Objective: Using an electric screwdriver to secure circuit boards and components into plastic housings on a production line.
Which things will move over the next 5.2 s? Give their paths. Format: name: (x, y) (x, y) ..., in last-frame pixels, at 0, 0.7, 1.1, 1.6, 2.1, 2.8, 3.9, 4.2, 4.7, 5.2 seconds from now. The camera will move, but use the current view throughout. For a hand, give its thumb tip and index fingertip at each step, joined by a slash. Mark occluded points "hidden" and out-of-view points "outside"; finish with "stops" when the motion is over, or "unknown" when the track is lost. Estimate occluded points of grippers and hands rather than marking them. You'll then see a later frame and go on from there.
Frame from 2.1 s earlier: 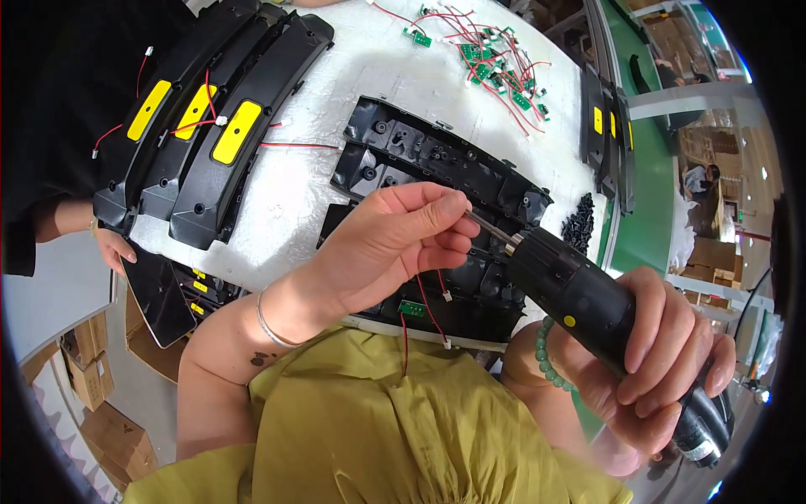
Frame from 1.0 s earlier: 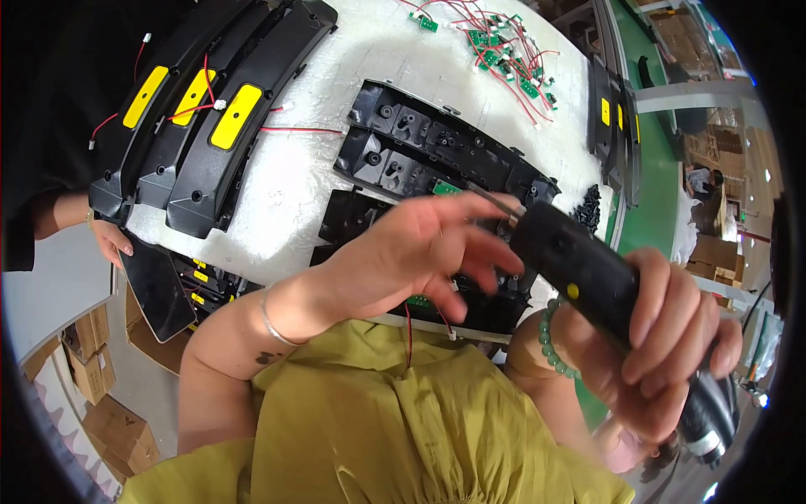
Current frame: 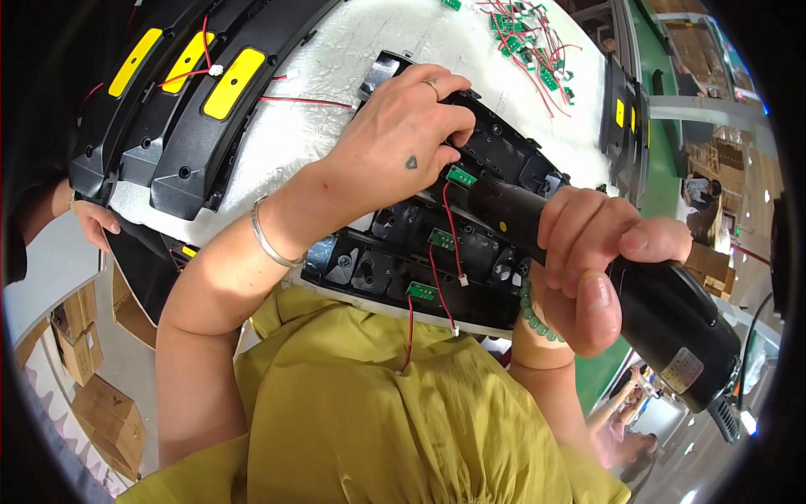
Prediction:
black electric screwdriver: (604, 265) (643, 281) (670, 291) (650, 336) (649, 332) (651, 351) (645, 334) (662, 351) stops
green circuit board with red wire: (448, 0) (448, 0) (448, 0) (448, 0) (448, 0) (448, 0) outside (517, 18) (522, 17) outside
left hand: (447, 150)/(451, 135) (442, 141)/(460, 123) (438, 137)/(456, 124) (522, 216)/(552, 205) (532, 247)/(563, 236) (552, 259)/(562, 254) outside outside outside/(528, 13) outside
right hand: (583, 290)/(639, 240) (550, 248)/(615, 205) (669, 271)/(680, 261) (663, 333)/(678, 319) (660, 328)/(674, 314) (670, 393)/(691, 378) (664, 354)/(683, 336) (664, 358)/(685, 342) (654, 348)/(672, 333) (654, 339)/(670, 322)

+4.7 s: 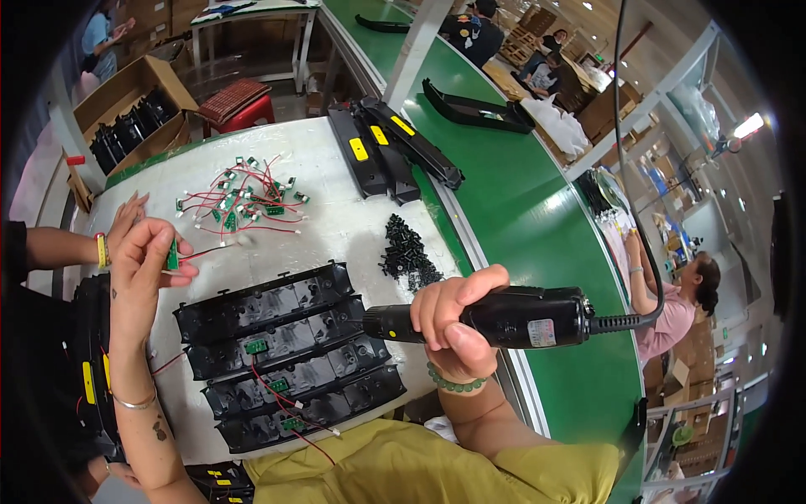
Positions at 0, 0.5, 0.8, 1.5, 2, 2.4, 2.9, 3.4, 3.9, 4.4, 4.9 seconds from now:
black electric screwdriver: (479, 319) (488, 310) (447, 313) (396, 300) (347, 310) (290, 302) (271, 281) (255, 285) (256, 318) (501, 252) (503, 286)
green circuit board with red wire: (173, 256) (152, 234) (132, 258) (207, 309) (254, 307) (252, 304) (255, 306) (259, 306) (255, 304) (250, 303) (246, 307)
left hand: (169, 232)/(178, 242) (158, 241)/(155, 222) (133, 262)/(128, 246) (203, 324)/(198, 315) (247, 314)/(239, 308) (244, 311)/(237, 308) (245, 310)/(242, 310) (253, 312)/(246, 306) (236, 318)/(234, 305) (237, 312)/(234, 303) (239, 311)/(237, 301)
right hand: (452, 331)/(472, 292) (442, 326)/(459, 287) (401, 334)/(420, 289) (413, 301)/(419, 254) (346, 315)/(356, 245) (284, 306)/(272, 245) (249, 283)/(256, 228) (234, 293)/(244, 247) (211, 336)/(208, 296) (455, 248)/(464, 215) (481, 277)/(488, 255)

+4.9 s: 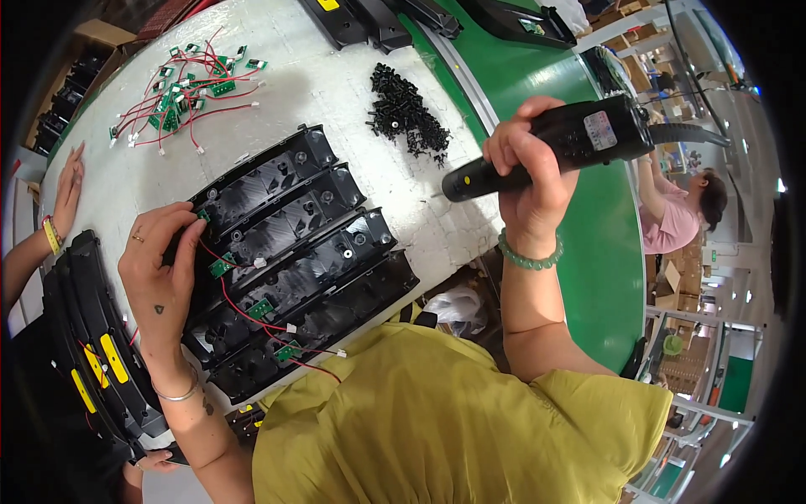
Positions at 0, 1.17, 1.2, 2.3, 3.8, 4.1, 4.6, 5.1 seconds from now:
black electric screwdriver: (548, 149) (477, 315) (474, 318) (151, 170) (516, 99) (506, 94) (561, 132) (574, 132)
left hand: (195, 225)/(189, 214) (312, 251)/(296, 246) (310, 251)/(294, 245) (203, 225)/(189, 209) (183, 249)/(175, 222) (180, 243)/(171, 218) (395, 143)/(392, 124) (405, 137)/(400, 122)
right hand: (520, 133)/(524, 106) (562, 412)/(648, 341) (557, 418)/(643, 352) (128, 174)/(111, 107) (497, 77)/(508, 51) (490, 71)/(499, 51) (600, 115)/(601, 71) (632, 139)/(639, 95)

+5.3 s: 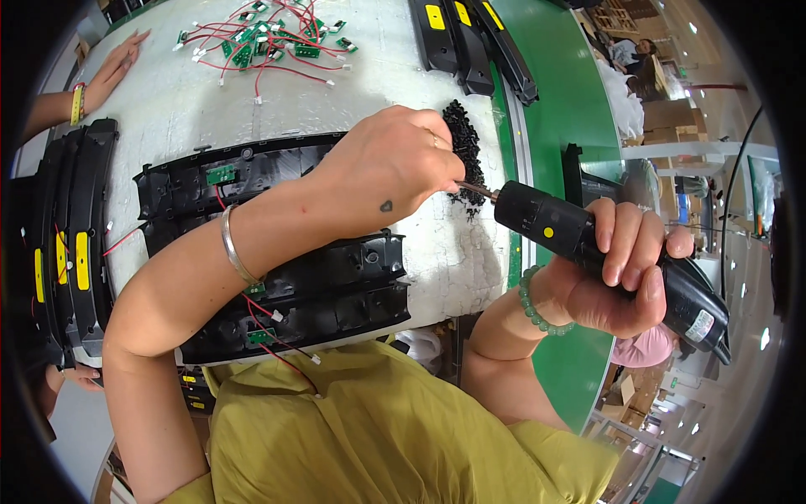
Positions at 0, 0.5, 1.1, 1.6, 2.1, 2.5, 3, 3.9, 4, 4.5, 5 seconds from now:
black electric screwdriver: (611, 252) (442, 177) (252, 133) (223, 163) (196, 165) (433, 77) (517, 224) (518, 214) stops
black plastic housing with yellow label: (246, 166) (246, 166) (246, 166) (246, 166) (246, 166) (246, 166) (246, 166) (218, 141) (222, 145) (244, 140) (236, 139)
black plastic housing with yellow label: (272, 215) (272, 215) (272, 215) (272, 215) (272, 215) (272, 215) (272, 215) (272, 215) (272, 215) (255, 168) (248, 167)
black plastic housing with yellow label: (293, 323) (293, 323) (293, 323) (293, 323) (293, 323) (293, 323) (288, 315) (280, 278) stops
left hand: (447, 185)/(450, 173) (221, 143)/(220, 95) (222, 162)/(220, 138) (222, 164)/(220, 139) (224, 164)/(222, 141) (214, 162)/(213, 138) (239, 368)/(246, 323) (169, 131)/(178, 128) (183, 154)/(182, 127) (227, 190)/(238, 118) (231, 176)/(239, 109)
right hand: (654, 283)/(677, 251) (484, 213)/(501, 56) (151, 167)/(167, 71) (127, 197)/(151, 93) (119, 207)/(128, 135) outside (529, 216)/(519, 205) (291, 174)/(282, 102) (286, 181)/(284, 113) (289, 178)/(276, 111) (282, 163)/(253, 104)

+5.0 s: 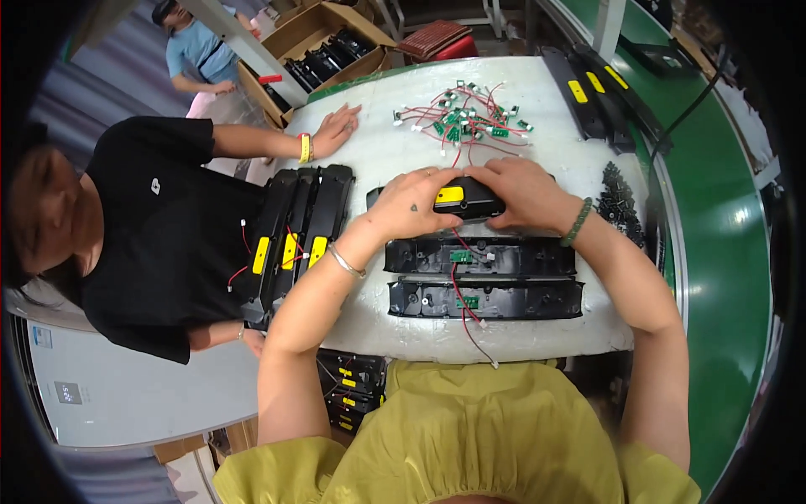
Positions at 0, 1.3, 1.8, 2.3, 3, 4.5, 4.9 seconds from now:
black plastic housing with yellow label: (453, 198) (276, 239) stops
black plastic housing with yellow label: (466, 218) (298, 235) stops
black plastic housing with yellow label: (479, 257) (479, 257) (479, 257) (515, 295) (497, 295) (394, 291) (235, 259)
black plastic housing with yellow label: (485, 300) (516, 365) (554, 342) (503, 284) (491, 281) (410, 320) (266, 257)
left hand: (456, 221)/(460, 174) (393, 284)/(393, 252) (440, 267)/(445, 254) (507, 324)/(491, 271) (496, 315)/(485, 267) (380, 361)/(406, 314) (228, 271)/(255, 247)
right hand: (493, 216)/(471, 171) (579, 333)/(594, 335) (592, 255)/(621, 258) (519, 280)/(509, 262) (525, 308)/(499, 257) (492, 258)/(480, 221) (431, 273)/(421, 266)

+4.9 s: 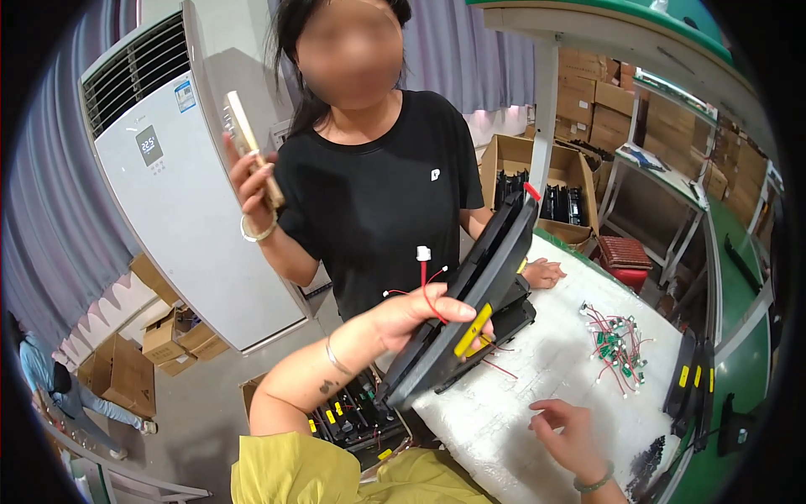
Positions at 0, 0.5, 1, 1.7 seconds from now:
black plastic housing with yellow label: (445, 298) (445, 298) (445, 298) (460, 318)
black plastic housing with yellow label: (506, 300) (506, 300) (506, 300) (467, 325)
black plastic housing with yellow label: (453, 296) (418, 271) (410, 277) (431, 307)
black plastic housing with yellow label: (472, 318) (437, 268) (424, 277) (442, 312)
left hand: (472, 309)/(488, 311) (441, 281)/(434, 259) (443, 280)/(437, 286) (475, 299)/(472, 307)
right hand: (537, 419)/(535, 410) (511, 394)/(510, 374) (526, 327)/(511, 331) (503, 317)/(492, 329)

